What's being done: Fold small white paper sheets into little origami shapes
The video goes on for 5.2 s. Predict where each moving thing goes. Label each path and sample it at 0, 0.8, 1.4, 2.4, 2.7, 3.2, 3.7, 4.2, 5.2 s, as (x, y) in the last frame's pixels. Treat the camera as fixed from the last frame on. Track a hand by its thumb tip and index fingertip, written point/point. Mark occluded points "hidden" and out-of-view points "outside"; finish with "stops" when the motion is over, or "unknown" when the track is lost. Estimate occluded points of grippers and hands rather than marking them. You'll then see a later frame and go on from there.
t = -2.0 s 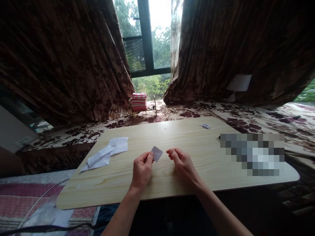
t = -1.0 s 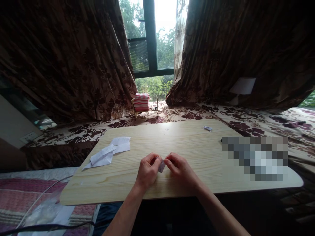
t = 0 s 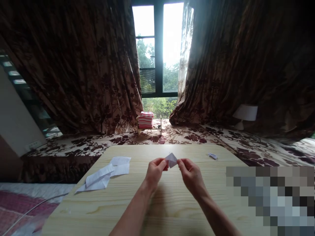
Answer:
small folded white paper square: (171, 160) (162, 162) (164, 166) (163, 168) (163, 168) (163, 167) (165, 175) (162, 175) (163, 195)
left hand: (167, 160)/(167, 169) (159, 161)/(160, 168) (161, 164)/(161, 171) (162, 166)/(162, 174) (161, 165)/(160, 174) (160, 166)/(160, 171) (163, 171)/(162, 178) (159, 174)/(160, 181) (163, 191)/(165, 199)
right hand: (175, 161)/(174, 168) (167, 160)/(168, 167) (168, 160)/(169, 168) (166, 165)/(168, 174) (166, 165)/(168, 173) (166, 165)/(168, 173) (164, 167)/(166, 174) (173, 167)/(172, 173) (167, 191)/(166, 199)

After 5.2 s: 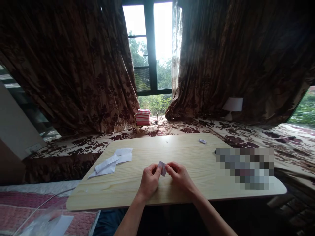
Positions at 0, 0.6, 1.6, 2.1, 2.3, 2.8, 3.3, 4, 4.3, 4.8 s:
right hand: (165, 165)/(165, 172) (167, 165)/(167, 171) (169, 163)/(169, 169) (168, 166)/(167, 172) (172, 163)/(168, 167) (167, 168)/(166, 173) (171, 163)/(170, 169) (169, 166)/(169, 171) (166, 169)/(168, 175) (165, 172)/(165, 176)

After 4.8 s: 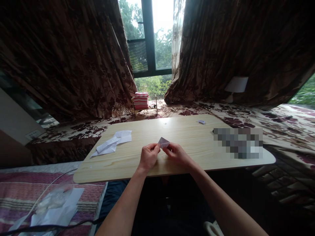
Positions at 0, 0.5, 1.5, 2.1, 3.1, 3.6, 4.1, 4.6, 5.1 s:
small folded white paper square: (163, 143) (163, 144) (164, 145) (164, 147) (167, 151) (167, 149) (164, 145) stops
right hand: (164, 149)/(163, 153) (167, 144)/(165, 147) (167, 144)/(168, 149) (167, 144)/(166, 148) (168, 145)/(168, 148) (169, 142)/(168, 146) (168, 143)/(168, 147) stops

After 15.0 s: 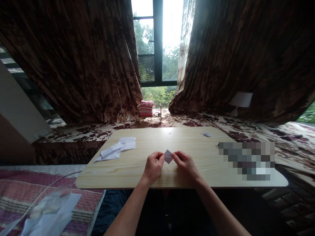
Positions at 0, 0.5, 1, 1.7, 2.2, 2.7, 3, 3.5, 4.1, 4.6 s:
small folded white paper square: (168, 157) (168, 156) (168, 157) (167, 158) (167, 160) (166, 162) (166, 163) (166, 162) (170, 159) (171, 160)

